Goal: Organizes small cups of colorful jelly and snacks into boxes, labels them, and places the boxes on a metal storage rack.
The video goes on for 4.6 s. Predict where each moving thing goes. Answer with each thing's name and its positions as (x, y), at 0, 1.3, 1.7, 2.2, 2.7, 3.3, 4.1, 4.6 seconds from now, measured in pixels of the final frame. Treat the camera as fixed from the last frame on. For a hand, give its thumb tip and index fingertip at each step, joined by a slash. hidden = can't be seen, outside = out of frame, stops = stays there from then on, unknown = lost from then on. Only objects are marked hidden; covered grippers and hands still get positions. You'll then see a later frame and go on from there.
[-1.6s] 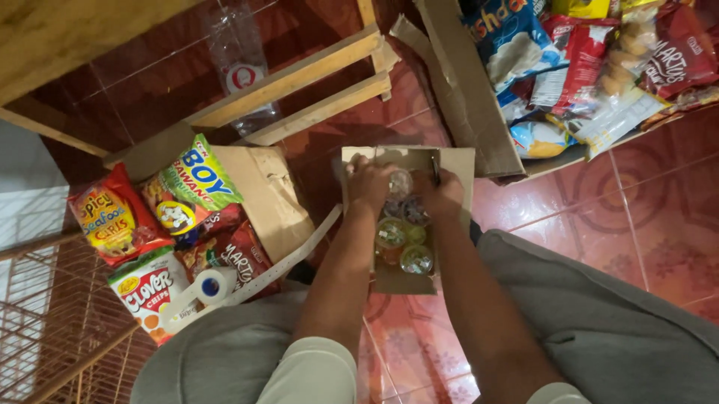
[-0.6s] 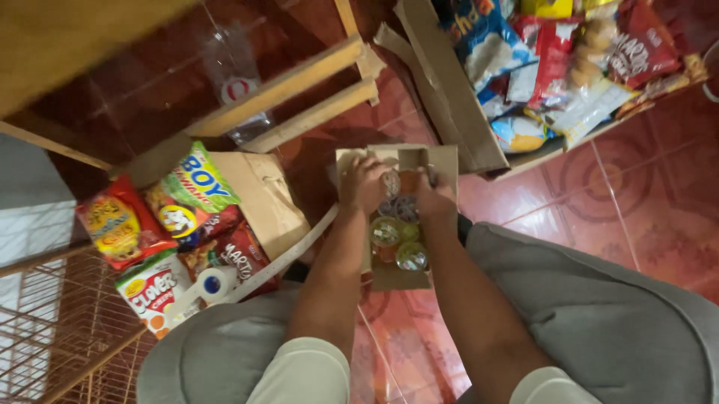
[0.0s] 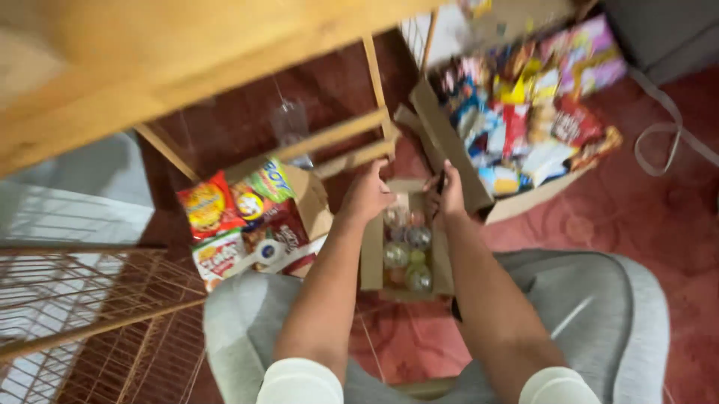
white label roll with blue core: (267, 251) (267, 251) (267, 251) (268, 266) (303, 250) (334, 254) (335, 258) (338, 239)
black pen: (442, 183) (302, 234) (266, 265) hidden hidden (337, 243) (347, 263) (358, 240)
left hand: (394, 193)/(386, 161) (228, 261)/(216, 248) (220, 285)/(224, 269) (224, 291)/(228, 275) (264, 292)/(265, 246) (318, 292)/(317, 262) (322, 302)/(319, 268) (303, 261)/(297, 250)
right hand: (447, 161)/(431, 189) (287, 250)/(285, 247) (256, 291)/(261, 254) (251, 298)/(264, 258) (289, 252)/(308, 259) (325, 257)/(331, 263) (323, 283)/(328, 281) (333, 260)/(335, 256)

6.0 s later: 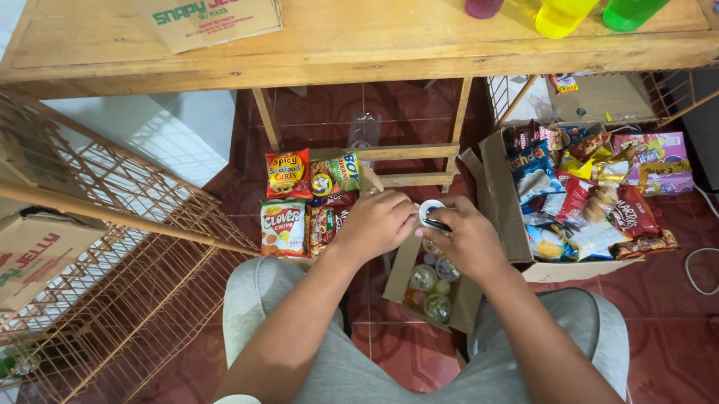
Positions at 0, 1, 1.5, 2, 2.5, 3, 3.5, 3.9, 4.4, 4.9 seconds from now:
white label roll with blue core: (433, 213) (425, 219) (426, 220) (427, 219) (426, 221) (399, 215) (371, 204) (343, 217) (337, 221) (325, 233)
black pen: (437, 224) (447, 224) (446, 225) (448, 224) (450, 224) (433, 210) (408, 190) (366, 206) (359, 209) (381, 216)
left hand: (415, 219)/(413, 214) (408, 220)/(413, 197) (415, 226)/(421, 198) (408, 223)/(420, 199) (407, 224)/(411, 216) (364, 205)/(359, 203) (331, 204)/(329, 189) (312, 226)/(285, 194) (320, 227)/(300, 197) (315, 222)/(294, 196)
right hand: (420, 233)/(431, 217) (421, 238)/(425, 225) (421, 238)/(425, 227) (420, 238)/(426, 225) (423, 237)/(426, 229) (406, 225)/(412, 214) (387, 219)/(388, 190) (347, 237)/(345, 203) (339, 236)/(339, 208) (336, 247)/(322, 216)

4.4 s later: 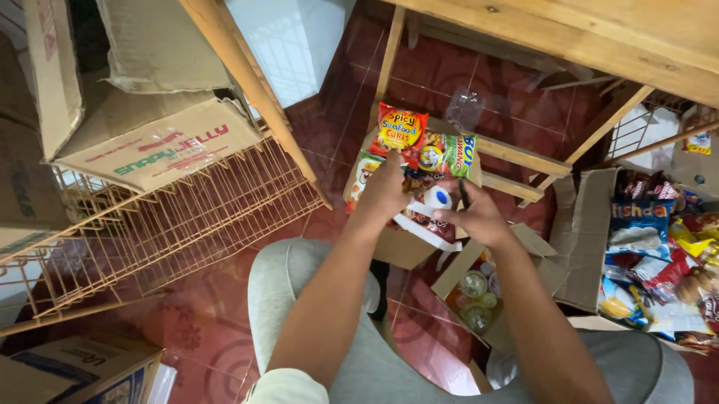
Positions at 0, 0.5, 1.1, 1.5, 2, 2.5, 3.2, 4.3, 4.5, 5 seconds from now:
white label roll with blue core: (439, 199) (424, 207) stops
black pen: (464, 194) (489, 212) (523, 236) (571, 234) (599, 257) outside outside (653, 274) stops
purple jelly cup: outside outside outside outside outside outside outside (633, 248) (635, 244) (645, 249)
small white sticker label: hidden hidden hidden (524, 223) (552, 242) (715, 191) hidden (600, 258) (600, 254) (604, 262)
left hand: (410, 196)/(399, 158) (407, 189)/(395, 155) (468, 220)/(501, 206) (486, 235)/(515, 217) (514, 250)/(545, 237) (623, 190)/(638, 153) outside (606, 269)/(639, 226) (622, 265)/(644, 223) (629, 268)/(651, 227)
right hand: (433, 214)/(439, 185) (424, 224)/(425, 188) (524, 199)/(496, 220) (530, 233)/(533, 222) (560, 248)/(558, 247) (673, 261)/outside outside (613, 262)/(615, 260) (612, 260)/(617, 260) (618, 267)/(623, 265)

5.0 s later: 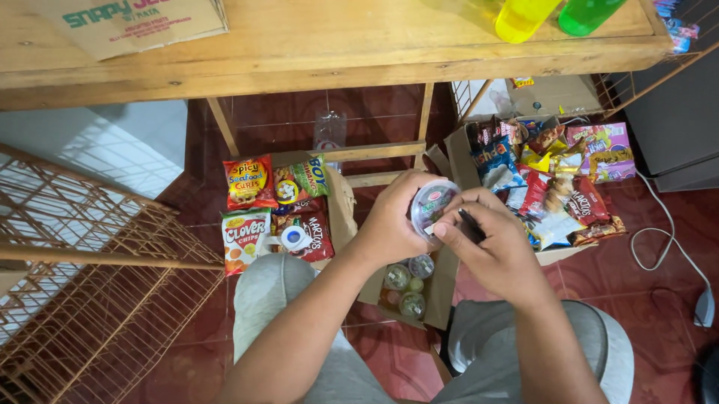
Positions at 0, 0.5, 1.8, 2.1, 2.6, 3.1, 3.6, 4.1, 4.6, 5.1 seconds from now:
black pen: (471, 224) (467, 223) (488, 214) (491, 218) (551, 255) (525, 301) (512, 293) (505, 296) (547, 256) (514, 216)
purple jelly cup: (435, 210) (436, 211) (444, 217) (445, 220) (445, 235) (451, 247) (439, 247) (442, 247) (442, 245) (444, 227)
small white sticker label: (430, 229) (428, 226) (433, 225) (434, 230) (433, 243) (439, 256) (428, 257) (429, 256) (430, 253) (431, 236)
left hand: (451, 225)/(445, 185) (453, 222)/(445, 187) (452, 254)/(450, 182) (448, 261)/(450, 182) (462, 264)/(464, 202) (463, 285)/(477, 216) (452, 271)/(464, 219) (453, 271)/(465, 218) (460, 270)/(464, 215) (457, 252)/(457, 191)
right hand: (440, 229)/(447, 224) (433, 228)/(446, 219) (443, 211)/(469, 197) (442, 218)/(475, 192) (533, 247)/(508, 246) (455, 259)/(479, 272) (438, 256)/(469, 269) (435, 260)/(466, 274) (516, 243)/(508, 247) (473, 216)/(462, 221)

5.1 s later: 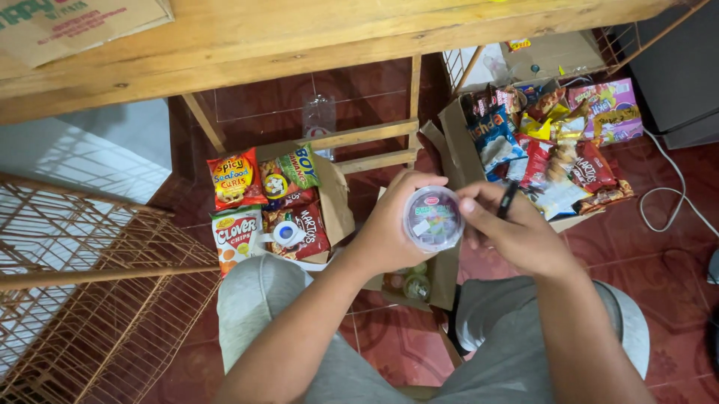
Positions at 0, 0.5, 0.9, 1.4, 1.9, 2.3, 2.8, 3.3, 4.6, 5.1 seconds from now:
white label roll with blue core: (286, 233) (286, 233) (286, 233) (286, 233) (286, 233) (286, 233) (286, 233) (286, 233) (315, 236) (320, 225)
black pen: (507, 202) (499, 191) (491, 193) outside outside (560, 23) (408, 165) (313, 207) (340, 215) (357, 207)
purple jelly cup: (433, 219) (436, 211) (413, 177) outside outside stops
yellow jelly cup: outside outside outside outside outside outside (345, 158) (264, 216) (252, 200) (252, 200)
small white sticker label: (421, 228) (425, 218) (399, 187) hidden hidden hidden hidden hidden hidden hidden
left hand: (448, 243)/(443, 181) (442, 236)/(431, 185) (418, 201)/(397, 154) (305, 16)/outside (485, 2)/outside outside (332, 159)/(330, 143) (268, 209)/(264, 195) (297, 236)/(312, 205) (317, 239)/(322, 207)
right hand: (464, 205)/(454, 210) (464, 197)/(463, 209) (445, 199)/(443, 164) outside outside (537, 7)/outside (365, 179)/(375, 149) (292, 223)/(287, 206) (332, 233)/(332, 235) (343, 229)/(338, 225)

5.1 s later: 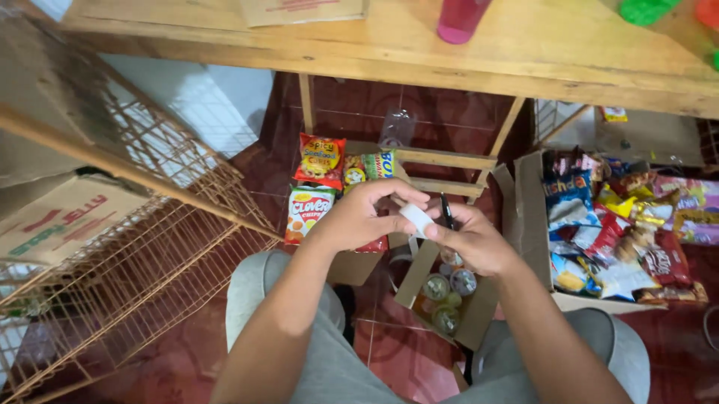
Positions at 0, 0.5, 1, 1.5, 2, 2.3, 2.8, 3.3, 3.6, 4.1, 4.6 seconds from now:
white label roll with blue core: (416, 219) (414, 213) (427, 193) (438, 195) stops
left hand: (414, 230)/(426, 202) (413, 224)/(420, 197) (416, 206)/(411, 193) (416, 203)/(415, 196) (417, 200)/(416, 195) (416, 201)/(414, 193) (414, 201)/(417, 193) (413, 202)/(416, 192) (415, 200)/(416, 192) (417, 200)/(411, 196) (413, 198)/(413, 191)
right hand: (429, 229)/(422, 224) (425, 227)/(418, 218) (423, 215)/(425, 197) (422, 212)/(432, 196) (421, 210)/(432, 193) (422, 209)/(433, 193) (421, 210)/(433, 191) (420, 209)/(433, 191) (422, 213)/(431, 194) stops

